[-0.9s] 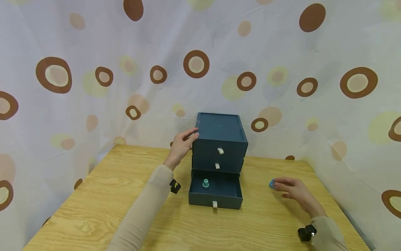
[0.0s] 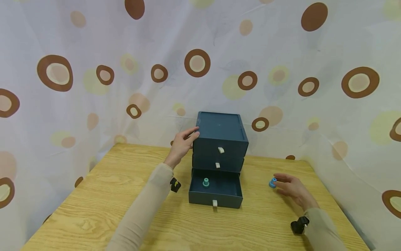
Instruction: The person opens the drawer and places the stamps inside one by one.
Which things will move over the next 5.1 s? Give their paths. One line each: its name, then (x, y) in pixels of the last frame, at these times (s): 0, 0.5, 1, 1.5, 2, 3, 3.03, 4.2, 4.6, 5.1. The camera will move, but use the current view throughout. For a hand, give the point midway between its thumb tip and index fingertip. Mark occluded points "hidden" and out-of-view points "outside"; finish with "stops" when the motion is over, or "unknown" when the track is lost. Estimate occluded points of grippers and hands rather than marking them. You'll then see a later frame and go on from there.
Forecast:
small blue stamp: (273, 183) (272, 183) (272, 183) (265, 181) (259, 178) (250, 176) (249, 176) (233, 176) (227, 174) (220, 177)
right hand: (275, 176) (272, 179) (272, 177) (265, 174) (260, 172) (252, 171) (252, 171) (235, 172) (230, 171) (223, 173)

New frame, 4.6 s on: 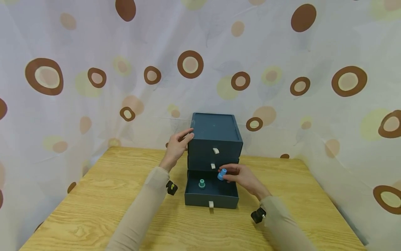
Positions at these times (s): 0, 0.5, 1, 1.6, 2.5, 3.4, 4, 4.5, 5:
small blue stamp: (222, 174) (216, 177) (216, 181) stops
right hand: (225, 171) (218, 174) (218, 178) (219, 180) (219, 178) (219, 198) (215, 202) (214, 201) (212, 194)

